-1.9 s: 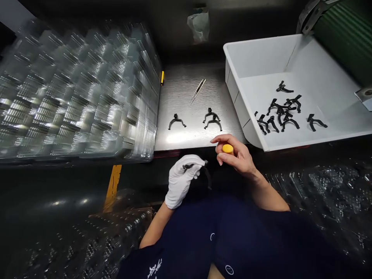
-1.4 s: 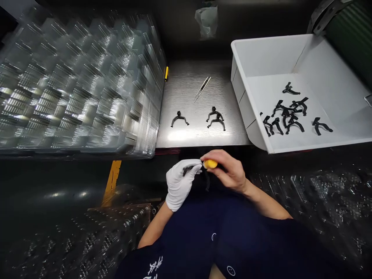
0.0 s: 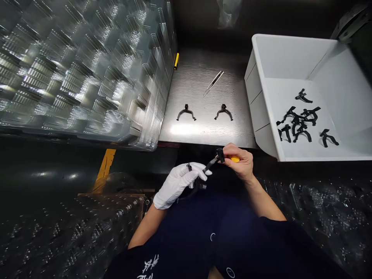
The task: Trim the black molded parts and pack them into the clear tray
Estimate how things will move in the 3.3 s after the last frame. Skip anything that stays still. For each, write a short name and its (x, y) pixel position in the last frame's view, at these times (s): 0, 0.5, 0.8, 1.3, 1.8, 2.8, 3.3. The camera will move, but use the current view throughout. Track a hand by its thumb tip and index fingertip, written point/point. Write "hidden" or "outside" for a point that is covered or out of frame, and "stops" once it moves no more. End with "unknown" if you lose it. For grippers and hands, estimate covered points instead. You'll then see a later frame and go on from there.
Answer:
yellow-handled trimming tool: (234, 159) (233, 165) (233, 162) (234, 162) (230, 165) (243, 142) (238, 117)
black curved molded part: (196, 180) (193, 180) (192, 181) (191, 177) (193, 182) (193, 177) (193, 168)
black curved molded part: (216, 158) (214, 169) (213, 158) (213, 155) (214, 160) (229, 133) (225, 111)
left hand: (200, 169)/(206, 179) (199, 172)/(202, 179) (195, 171)/(200, 178) (194, 166)/(197, 177) (197, 173)/(202, 180) (196, 167)/(202, 173) (193, 164)/(192, 161)
right hand: (219, 160)/(218, 156) (218, 165)/(218, 162) (218, 166)/(216, 156) (220, 163)/(220, 157) (214, 167)/(216, 161) (230, 135)/(229, 134) (227, 119)/(230, 109)

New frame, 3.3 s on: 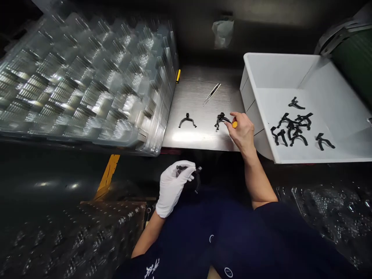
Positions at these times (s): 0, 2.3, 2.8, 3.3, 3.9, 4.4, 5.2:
yellow-handled trimming tool: (235, 124) (210, 157) (210, 156) (220, 160) (225, 154) (224, 153) (230, 173)
black curved molded part: (194, 171) hidden hidden (209, 169) (215, 169) (214, 171) (210, 167)
right hand: (225, 126)/(227, 117) (205, 156)/(208, 149) (205, 156)/(205, 151) (222, 163)/(218, 156) (223, 161)/(219, 154) (224, 159)/(220, 154) (216, 173)/(218, 178)

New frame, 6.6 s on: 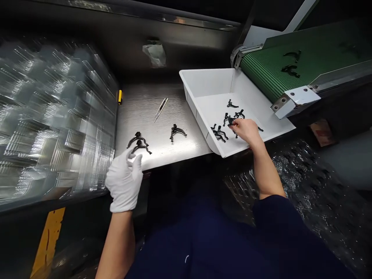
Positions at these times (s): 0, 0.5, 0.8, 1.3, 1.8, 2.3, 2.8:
yellow-handled trimming tool: hidden hidden (191, 168) (182, 168) (182, 167) (184, 181) (233, 171)
black curved molded part: (232, 124) (178, 183) (172, 188) (171, 188) (168, 190) (175, 185) hidden
left hand: (141, 156)/(133, 149) (191, 189)/(192, 190) (170, 180)/(173, 181) (168, 185)/(168, 184) (163, 183)/(163, 182) (169, 184)/(168, 182) (186, 180)/(178, 166)
right hand: (231, 128)/(231, 129) (187, 183)/(178, 186) (191, 173)/(182, 163) (179, 175)/(171, 170) (181, 172)/(177, 163) (175, 191)/(173, 184) (228, 169)/(228, 165)

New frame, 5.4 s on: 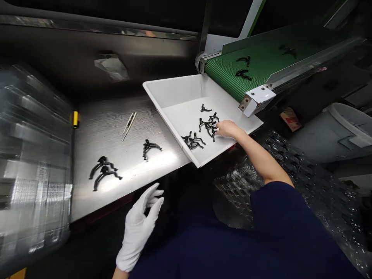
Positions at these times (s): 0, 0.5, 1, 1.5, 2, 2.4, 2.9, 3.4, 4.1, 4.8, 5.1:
yellow-handled trimming tool: hidden (180, 190) (162, 192) (146, 211) (142, 209) (143, 211) (141, 214) (148, 199) (141, 207) (149, 192) (154, 198)
black curved molded part: (215, 130) (160, 194) (131, 221) (138, 224) (138, 225) (128, 227) (120, 228) (127, 224) (137, 225) (127, 230) (137, 223)
left hand: (161, 198)/(156, 185) (165, 208)/(163, 196) (134, 216)/(134, 213) (139, 224)/(146, 216) (138, 225)/(145, 217) (132, 217)/(130, 216) (121, 214)/(121, 219) (126, 214)/(127, 216) (137, 229)/(146, 217) (125, 218)/(127, 217) (146, 214)/(140, 208)
right hand: (218, 133)/(218, 130) (171, 196)/(173, 198) (162, 195)/(152, 190) (149, 207)/(133, 206) (147, 208)/(132, 207) (145, 206)/(133, 204) (146, 206)/(134, 204) (148, 202)/(137, 198) (143, 207)/(128, 205) (151, 197)/(143, 192) (146, 215)/(154, 216)

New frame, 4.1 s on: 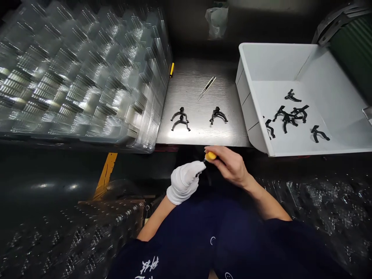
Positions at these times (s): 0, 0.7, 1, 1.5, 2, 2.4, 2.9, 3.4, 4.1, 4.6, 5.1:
yellow-handled trimming tool: (210, 156) (215, 149) (217, 156) (221, 169) (219, 171) (218, 168) (298, 125) (270, 138) (224, 161) (206, 162) (208, 163)
black curved molded part: (205, 167) (201, 166) (206, 165) (204, 162) (204, 161) (203, 153) (180, 124) (181, 121) (177, 125) stops
black curved molded part: hidden hidden hidden hidden hidden hidden hidden (299, 114) (201, 168) (203, 169) (205, 171)
left hand: (196, 170)/(206, 166) (195, 157)/(194, 157) (204, 164)/(201, 156) (205, 168)/(205, 164) (197, 161)/(202, 159) (195, 154)/(198, 150) (175, 125)/(173, 126) (187, 133)/(182, 124) (195, 163)/(195, 161) (199, 166)/(201, 164) (196, 172)/(205, 167)
right hand: (210, 157)/(203, 149) (214, 154)/(211, 146) (210, 165)/(212, 169) (210, 171)/(211, 174) (207, 173)/(213, 176) (207, 168)/(208, 167) (284, 123)/(281, 124) (313, 114)/(307, 115) (223, 165)/(215, 156) (209, 164)/(203, 156) (211, 161)/(204, 153)

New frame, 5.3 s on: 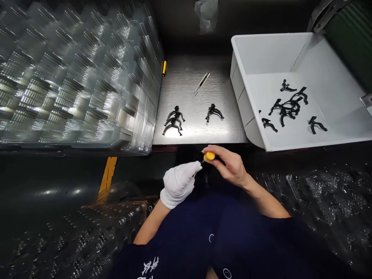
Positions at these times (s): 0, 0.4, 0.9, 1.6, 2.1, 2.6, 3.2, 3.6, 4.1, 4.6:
yellow-handled trimming tool: (209, 156) (210, 150) (213, 150) (210, 155) (213, 148) (212, 149) (219, 167) (220, 169) (223, 166) (218, 173)
black curved molded part: (204, 167) (205, 166) (200, 166) (195, 158) (204, 165) (207, 165) (204, 163) (202, 162) (204, 159) (203, 163)
left hand: (194, 169)/(202, 163) (198, 166)/(200, 163) (193, 161)/(193, 159) (189, 152)/(191, 154) (196, 164)/(199, 160) (200, 171)/(204, 167) (203, 167)/(206, 158) (200, 166)/(204, 165) (202, 173)/(203, 156) (199, 161)/(202, 166)
right hand: (210, 157)/(202, 151) (211, 154)/(204, 149) (210, 155)/(206, 147) (209, 159)/(206, 149) (212, 155)/(205, 147) (214, 154)/(206, 150) (205, 173)/(210, 175) (206, 176)/(207, 175) (209, 168)/(214, 174) (203, 175)/(213, 179)

